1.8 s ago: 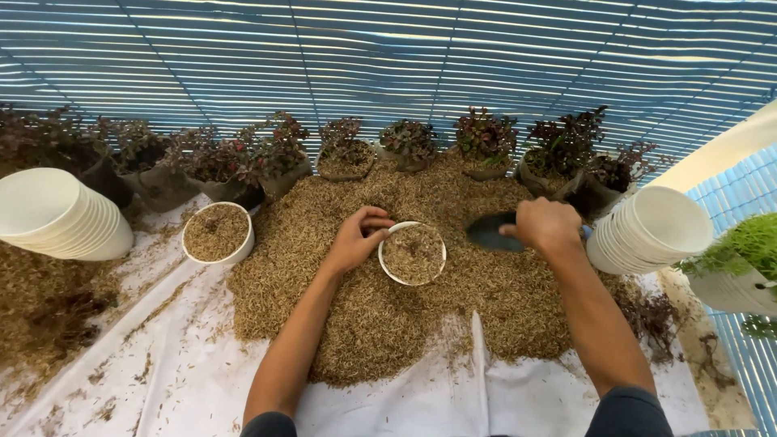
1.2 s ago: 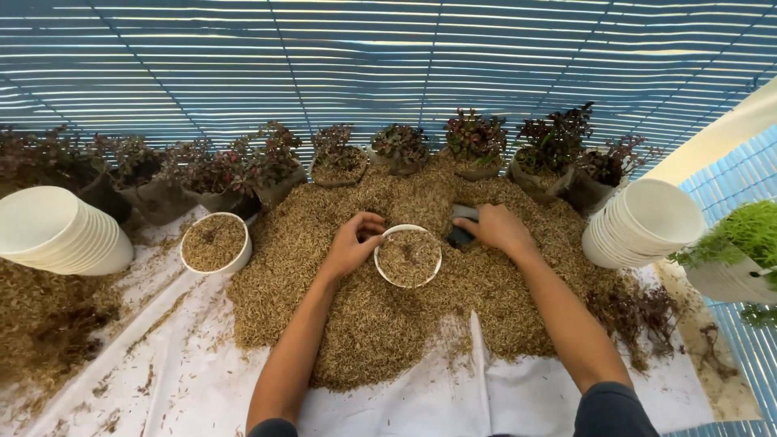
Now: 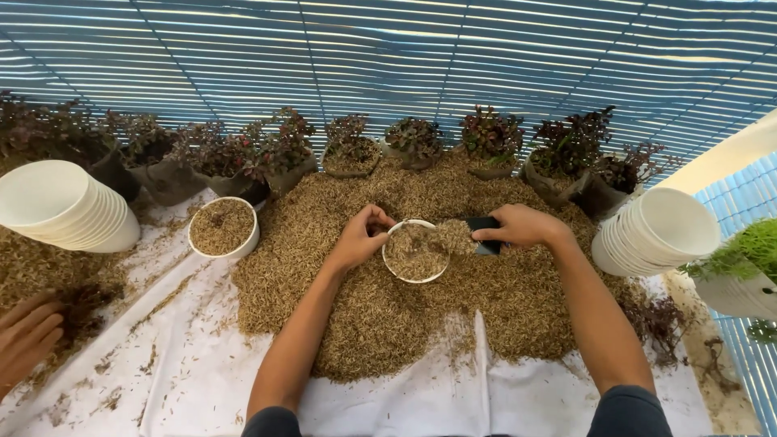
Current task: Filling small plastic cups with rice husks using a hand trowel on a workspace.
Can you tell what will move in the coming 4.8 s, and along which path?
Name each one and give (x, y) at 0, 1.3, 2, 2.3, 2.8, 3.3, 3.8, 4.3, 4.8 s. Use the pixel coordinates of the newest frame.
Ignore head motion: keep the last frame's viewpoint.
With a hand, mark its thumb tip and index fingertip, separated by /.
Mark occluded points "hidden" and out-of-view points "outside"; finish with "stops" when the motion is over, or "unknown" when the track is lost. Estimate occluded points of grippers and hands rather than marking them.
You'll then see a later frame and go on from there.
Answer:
black hand trowel with blue handle: (481, 235) (478, 184) (476, 217) (468, 216) (469, 204) (479, 197) (472, 198) (473, 204) (470, 188)
right hand: (476, 233)/(491, 239) (466, 196)/(478, 211) (454, 218)/(460, 239) (451, 219)/(463, 239) (446, 212)/(453, 229) (456, 192)/(452, 214) (457, 196)/(455, 221) (443, 200)/(448, 224) (456, 187)/(459, 220)

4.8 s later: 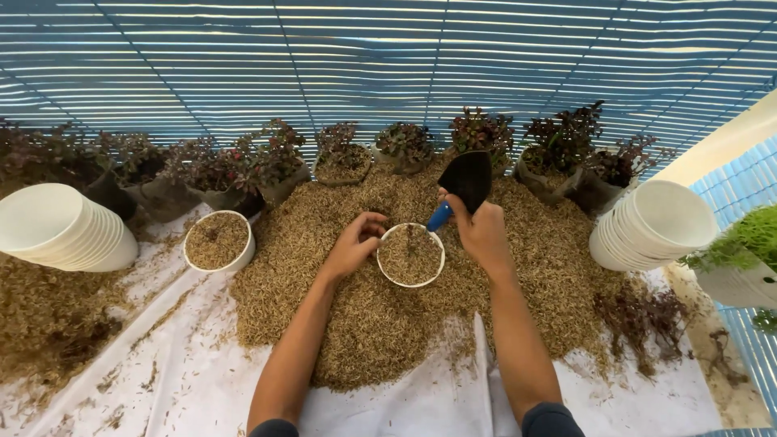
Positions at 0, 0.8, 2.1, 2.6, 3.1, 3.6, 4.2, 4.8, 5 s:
right hand: (445, 191)/(451, 223) (430, 208)/(442, 232) (441, 199)/(455, 237) (435, 204)/(461, 237) (442, 214)/(472, 241) (440, 213)/(461, 240) (439, 208)/(452, 237) (441, 211)/(465, 240) (442, 216)/(464, 242)

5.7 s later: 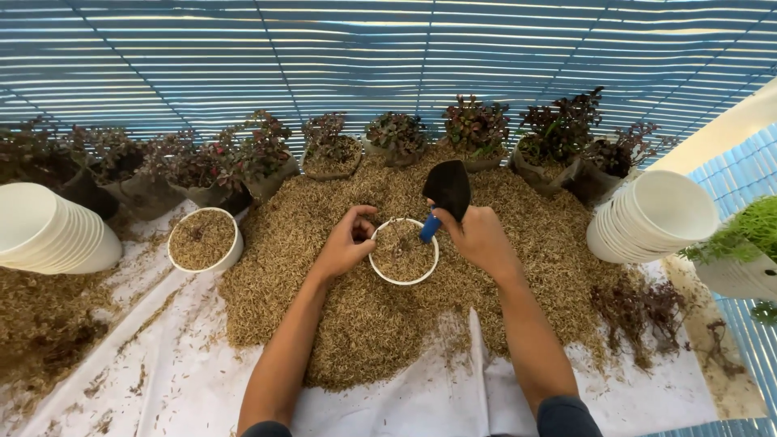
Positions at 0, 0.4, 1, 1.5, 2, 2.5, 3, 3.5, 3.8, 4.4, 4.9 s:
black hand trowel with blue handle: (444, 197) (453, 191) (453, 201) (462, 198) (453, 199) (452, 197) (449, 197) stops
right hand: (435, 211)/(455, 239) (435, 202)/(441, 226) (429, 206)/(440, 226) (436, 192)/(449, 224) (429, 205)/(454, 233) (436, 208)/(458, 234) (437, 216)/(456, 238) (437, 211)/(447, 232) (428, 206)/(456, 238) (429, 205)/(444, 230) (431, 209)/(457, 237)

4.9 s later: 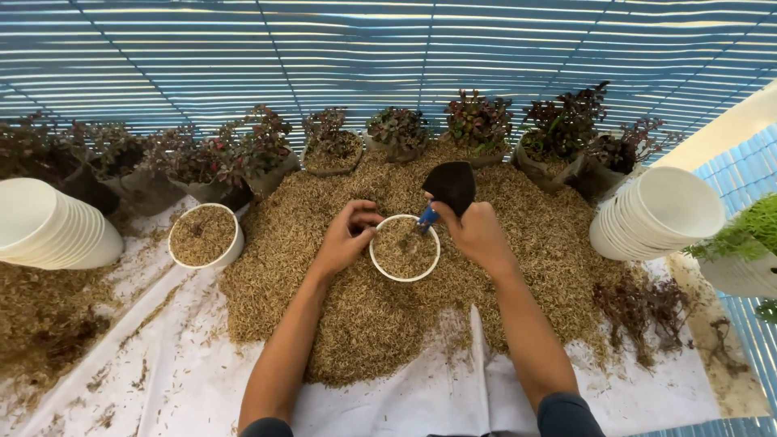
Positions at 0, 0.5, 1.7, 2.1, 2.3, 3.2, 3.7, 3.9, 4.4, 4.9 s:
black hand trowel with blue handle: (446, 193) (439, 198) (465, 196) (497, 213) (480, 264) (528, 214) (485, 208) (473, 210) (494, 205) (474, 229)
left hand: (376, 235)/(378, 204) (376, 234)/(378, 206) (377, 229)/(377, 209) (376, 234)/(382, 220) (376, 234)/(382, 221) (372, 241)/(384, 224) (372, 242)/(382, 225) (374, 242)/(381, 228) (372, 246)/(381, 229) (372, 241)/(383, 221)
right hand: (433, 204)/(459, 233) (426, 209)/(449, 232) (443, 195)/(434, 196) (507, 227)/(514, 234) (485, 265)/(501, 271) (540, 217)/(557, 232) (482, 204)/(508, 219) (464, 208)/(491, 220) (488, 204)/(507, 217) (469, 228)/(488, 233)

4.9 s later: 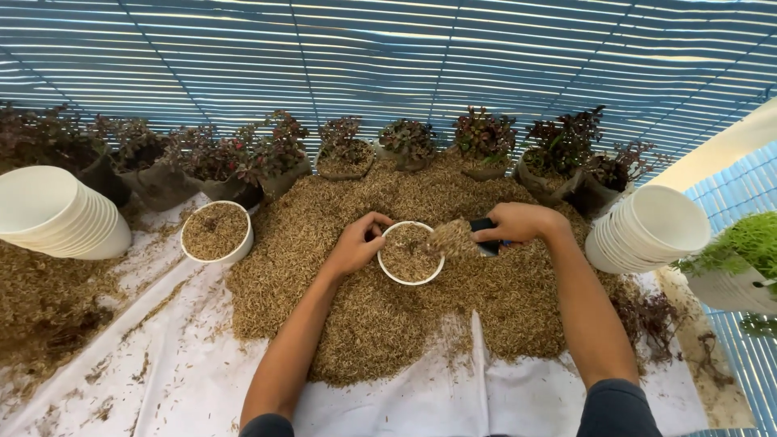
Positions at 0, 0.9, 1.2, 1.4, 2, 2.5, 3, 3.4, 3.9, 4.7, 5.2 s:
black hand trowel with blue handle: (478, 237) (468, 223) (467, 222) (467, 221) (465, 219) (463, 218) (475, 210) (517, 229) (484, 227) (489, 227) (473, 235)
right hand: (474, 235)/(492, 241) (466, 222)/(483, 223) (464, 218)/(481, 218) (466, 217)/(484, 216) (466, 215)/(484, 218) (464, 215)/(482, 217) (476, 215)/(503, 219) (514, 231)/(545, 242) (477, 226)/(500, 237) (482, 227)/(502, 239) (471, 234)/(482, 234)

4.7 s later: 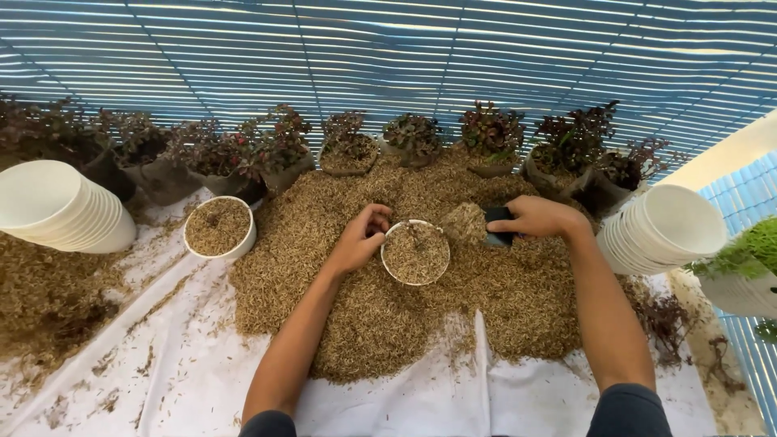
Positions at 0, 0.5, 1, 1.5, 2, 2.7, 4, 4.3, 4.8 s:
black hand trowel with blue handle: (494, 226) (477, 234) (473, 233) (468, 226) (466, 207) (470, 248) (491, 233) (484, 233) (458, 215)
right hand: (487, 226)/(507, 238) (475, 233)/(487, 233) (472, 233)/(487, 232) (470, 225)/(487, 226) (464, 215)/(488, 198) (473, 248)/(488, 249) (491, 233)/(503, 240) (483, 231)/(496, 237) (459, 220)/(473, 214)

